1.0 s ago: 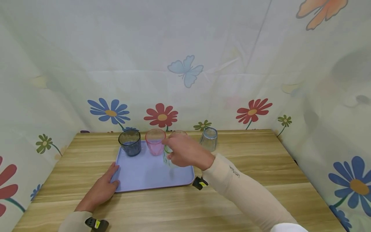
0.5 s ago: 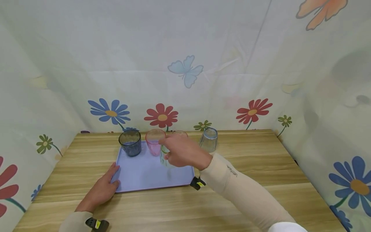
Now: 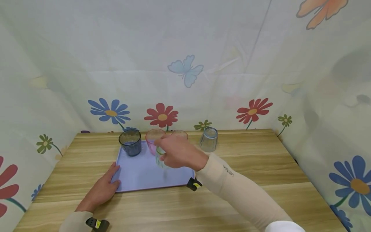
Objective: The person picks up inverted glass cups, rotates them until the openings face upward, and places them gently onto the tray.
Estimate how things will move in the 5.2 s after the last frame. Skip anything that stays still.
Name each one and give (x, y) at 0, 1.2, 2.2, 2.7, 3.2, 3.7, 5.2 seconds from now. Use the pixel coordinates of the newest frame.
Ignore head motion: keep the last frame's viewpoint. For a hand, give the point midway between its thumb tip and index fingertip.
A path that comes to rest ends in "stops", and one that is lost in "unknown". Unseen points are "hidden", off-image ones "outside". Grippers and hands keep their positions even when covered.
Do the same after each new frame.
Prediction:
green glass cup: (163, 158) (158, 159) (152, 160) (149, 159) (147, 157) (147, 153) (149, 145)
right hand: (154, 151) (150, 153) (147, 154) (146, 152) (145, 149) (148, 148) (149, 143)

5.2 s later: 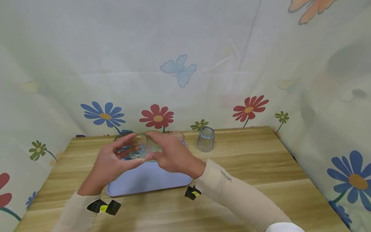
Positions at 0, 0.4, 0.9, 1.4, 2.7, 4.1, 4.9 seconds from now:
green glass cup: (143, 148) (143, 146) (141, 146) (132, 147) (121, 156) (121, 169) (121, 170)
left hand: (139, 145) (137, 141) (137, 141) (128, 141) (116, 151) (118, 162) (119, 161)
right hand: (142, 145) (144, 141) (141, 141) (131, 143) (121, 151) (123, 161) (124, 160)

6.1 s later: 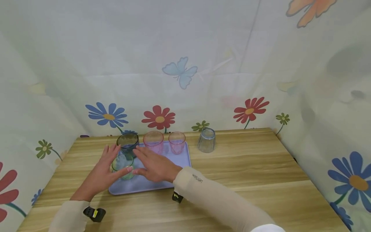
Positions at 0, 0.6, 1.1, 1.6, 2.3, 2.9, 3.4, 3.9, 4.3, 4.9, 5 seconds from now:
left hand: (124, 154) (128, 154) (118, 158) (111, 167) (113, 173) stops
right hand: (131, 159) (143, 152) (160, 143) (177, 135) (197, 131) (198, 133) (198, 132) (196, 134) (194, 133) (196, 132) (196, 131)

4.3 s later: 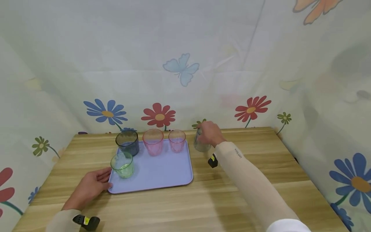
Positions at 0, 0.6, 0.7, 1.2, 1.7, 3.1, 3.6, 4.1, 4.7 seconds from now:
clear light-blue glass cup: (202, 140) (204, 139) (204, 139) (205, 135) (206, 133) (209, 126) (211, 123) (209, 123) (204, 125)
right hand: (194, 132) (196, 131) (196, 130) (198, 127) (198, 124) (199, 117) (201, 115) (199, 114) (194, 116)

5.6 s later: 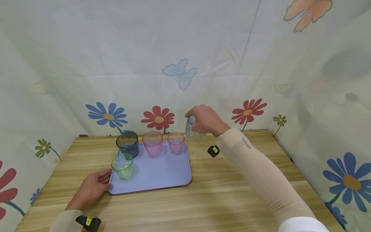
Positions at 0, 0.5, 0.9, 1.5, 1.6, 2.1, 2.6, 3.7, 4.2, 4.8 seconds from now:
clear light-blue glass cup: (195, 129) (192, 130) (189, 131) (185, 132) (184, 132) (180, 134) (178, 136) (173, 138) (171, 139) (165, 142)
right hand: (186, 121) (182, 122) (180, 123) (176, 125) (175, 125) (172, 127) (169, 129) (164, 131) (161, 133) (156, 134)

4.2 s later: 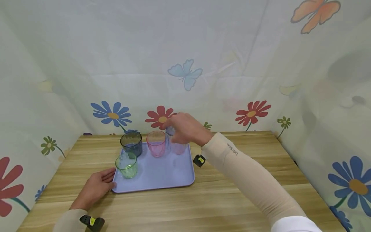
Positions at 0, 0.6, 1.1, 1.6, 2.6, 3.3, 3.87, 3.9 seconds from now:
clear light-blue glass cup: (175, 139) (170, 142) (164, 143) (162, 143) (158, 142) (154, 141) stops
left hand: (114, 173) (114, 173) (115, 173) (113, 169) (136, 148) (147, 143) stops
right hand: (166, 133) (161, 134) (157, 136) (155, 136) (154, 134) (154, 130) (157, 130) (157, 131)

